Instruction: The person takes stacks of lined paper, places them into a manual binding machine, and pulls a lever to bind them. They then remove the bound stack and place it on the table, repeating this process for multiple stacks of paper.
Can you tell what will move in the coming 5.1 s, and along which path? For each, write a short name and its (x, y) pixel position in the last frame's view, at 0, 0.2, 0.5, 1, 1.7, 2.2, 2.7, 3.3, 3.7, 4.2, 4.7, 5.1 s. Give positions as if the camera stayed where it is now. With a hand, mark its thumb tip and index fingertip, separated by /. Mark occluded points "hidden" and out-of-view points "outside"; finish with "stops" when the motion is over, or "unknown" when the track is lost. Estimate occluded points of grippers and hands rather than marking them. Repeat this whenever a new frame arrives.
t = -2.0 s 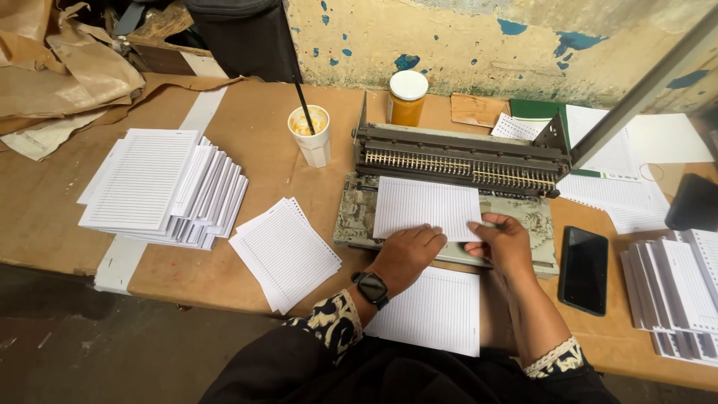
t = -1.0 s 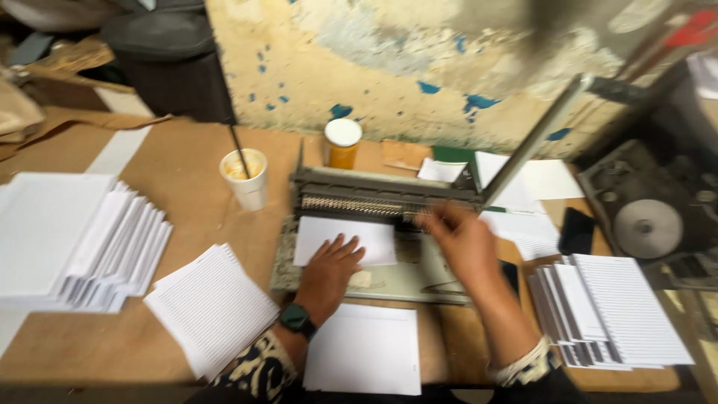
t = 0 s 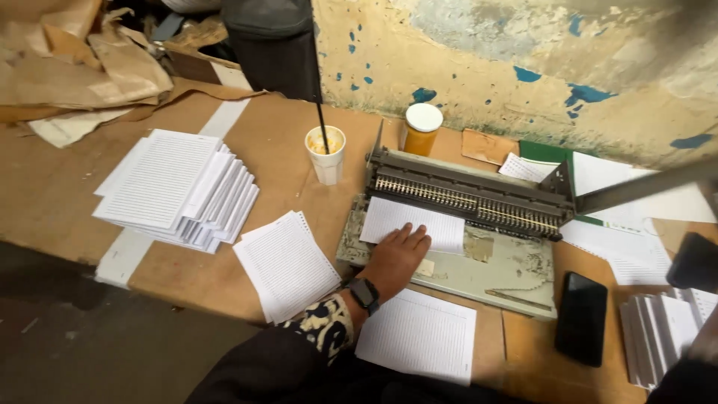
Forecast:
binding machine lever: (626, 172) (620, 176) (667, 163) stops
batch of lined paper: (413, 227) (416, 228) (317, 240) (284, 270) stops
batch of lined paper: (417, 334) (417, 334) (417, 334) (417, 334) (432, 342) (433, 342) (430, 344) (457, 270) (452, 259) (435, 256) (432, 235) (412, 232)
left hand: (405, 255)/(428, 241) (416, 251)/(425, 244) (280, 256)/(291, 246) (260, 283)/(241, 261) (471, 349)/(445, 341) (463, 342)/(443, 341) (457, 351)/(451, 340) (398, 254)/(401, 246) (402, 253)/(393, 234) (391, 248)/(383, 239) (430, 263)/(434, 248) (420, 259)/(428, 243)

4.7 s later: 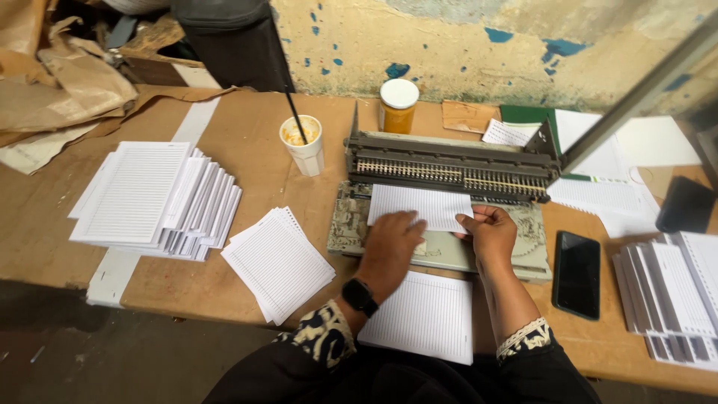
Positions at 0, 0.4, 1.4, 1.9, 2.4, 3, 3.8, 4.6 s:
binding machine lever: (637, 90) (637, 90) (582, 249) (596, 121) (603, 96) stops
batch of lined paper: (420, 210) (402, 210) (399, 216) (397, 208) (274, 262) stops
batch of lined paper: (418, 315) (418, 315) (418, 315) (418, 315) (418, 315) (419, 310) (419, 309) (438, 274)
left hand: (421, 237)/(424, 223) (411, 235)/(418, 218) (406, 234)/(412, 216) (385, 234)/(402, 218) (247, 274)/(248, 264) (427, 311)/(427, 308) (458, 303)/(439, 309) (378, 260)/(379, 253)
right hand: (460, 217)/(474, 211) (439, 207)/(453, 204) (574, 308)/(617, 308) (613, 113)/(604, 96) (468, 366)/(466, 358) (463, 345)/(479, 371) (454, 354)/(474, 368) (486, 302)/(485, 288)

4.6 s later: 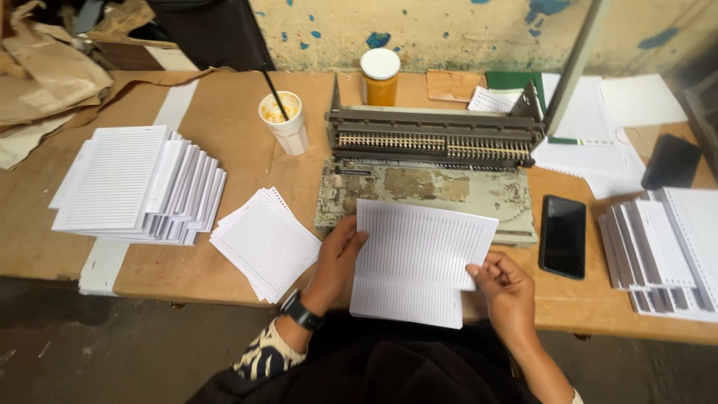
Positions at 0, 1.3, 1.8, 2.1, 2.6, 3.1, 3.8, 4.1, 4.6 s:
binding machine lever: (577, 62) (577, 62) (577, 62) (577, 62) (604, 160) (619, 89) (564, 78) stops
batch of lined paper: (424, 244) (407, 184) (388, 182) (387, 181) (385, 183) (384, 181) (380, 178) (385, 182) (386, 189)
left hand: (364, 233)/(365, 227) (371, 191)/(365, 177) (399, 206)/(404, 189) (395, 205)/(400, 186) (395, 206)/(399, 185) (379, 209)/(397, 188) (387, 203)/(388, 197) (384, 206)/(386, 199) (370, 214)/(382, 204)
right hand: (471, 267)/(471, 254) (448, 189)/(459, 180) (420, 175)/(436, 172) (536, 21)/(539, 31) (641, 205)/(662, 196) (710, 32)/(697, 54) (377, 179)/(367, 164) (373, 180)/(364, 153) (417, 229)/(399, 216)

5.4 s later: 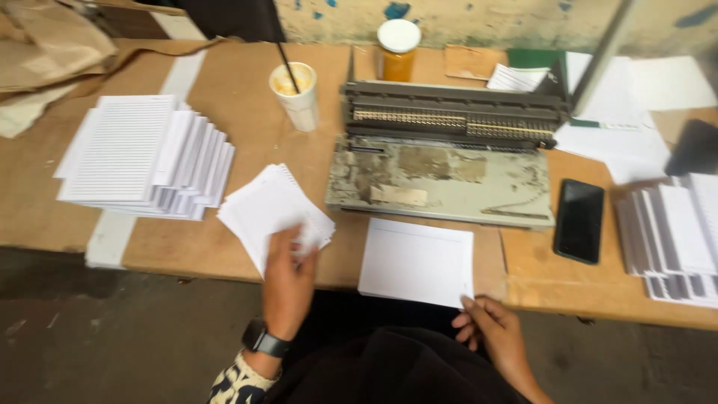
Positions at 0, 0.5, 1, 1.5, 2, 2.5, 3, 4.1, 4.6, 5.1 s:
binding machine lever: (606, 47) (606, 47) (606, 47) (606, 47) (606, 47) (606, 47) (606, 47) (606, 47) (637, 149) (661, 20)
batch of lined paper: (417, 263) (411, 261) (411, 262) (414, 262) (423, 262) (427, 178) (410, 164) (399, 162) stops
left hand: (319, 247)/(305, 229) (465, 263)/(440, 261) (458, 260)/(438, 264) (456, 258)/(440, 261) (468, 310)/(457, 287) (439, 206)/(441, 207) (430, 187)/(433, 169) (422, 183)/(426, 166) (419, 187)/(422, 168) (408, 185)/(423, 167)
right hand: (465, 301)/(461, 317) (450, 303)/(465, 319) (451, 305)/(468, 320) (451, 303)/(468, 309) (473, 295)/(473, 284) (477, 194)/(485, 186) (449, 169)/(461, 158) (588, 0)/(599, 4) (649, 195)/(664, 215) outside

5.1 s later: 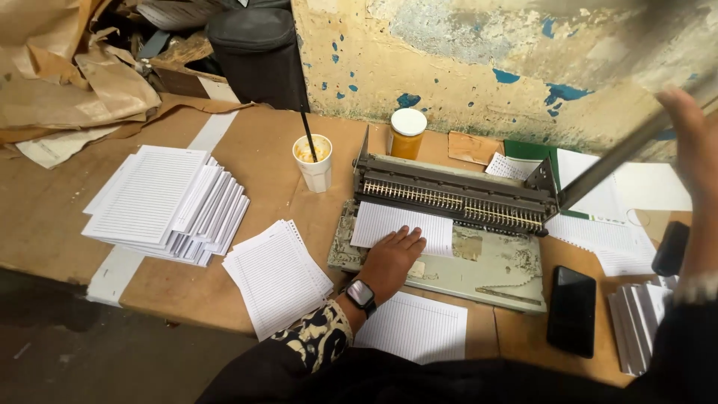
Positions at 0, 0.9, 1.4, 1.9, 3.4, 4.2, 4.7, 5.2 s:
binding machine lever: (628, 148) (579, 193) (579, 193) (579, 193) (579, 193) (579, 193) (605, 121) (572, 279)
batch of lined paper: (402, 230) (282, 278) stops
batch of lined paper: (413, 329) (413, 329) (417, 336) (411, 336) (428, 244) (402, 233) stops
left hand: (410, 255)/(425, 240) (251, 281)/(226, 265) (443, 343)/(441, 339) (459, 344)/(439, 337) (438, 275)/(440, 271) (426, 261)/(428, 241) stops
right hand: (662, 102)/(696, 90) (465, 388)/(460, 388) (454, 378)/outside (449, 392)/outside (472, 267)/(482, 258) (431, 241)/(452, 230) (624, 44)/(655, 27) (558, 349)/(607, 363)

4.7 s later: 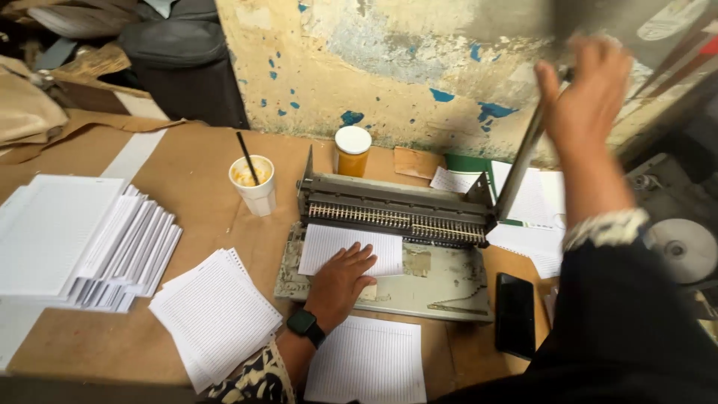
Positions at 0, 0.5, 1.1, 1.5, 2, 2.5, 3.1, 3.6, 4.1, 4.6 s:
binding machine lever: (527, 146) (511, 286) (526, 146) (533, 141) stops
batch of lined paper: (351, 251) (351, 253) (350, 249) (353, 254) (350, 247) (353, 254) (351, 263) (219, 314) (223, 323) (223, 323)
left hand: (375, 278)/(376, 256) (374, 280)/(374, 258) (354, 270)/(370, 263) (374, 286)/(373, 259) (364, 282)/(361, 264) (368, 287)/(365, 261) (326, 283)/(337, 267) (190, 329)/(170, 312) (395, 365)/(392, 360) (415, 369)/(394, 360)
right hand: (538, 72)/(562, 58) (504, 355)/(546, 362) (515, 158)/(565, 116) (442, 277)/(428, 268) (357, 251)/(355, 222) (441, 301)/(420, 280) (452, 348)/(431, 333) outside (416, 403)/outside outside

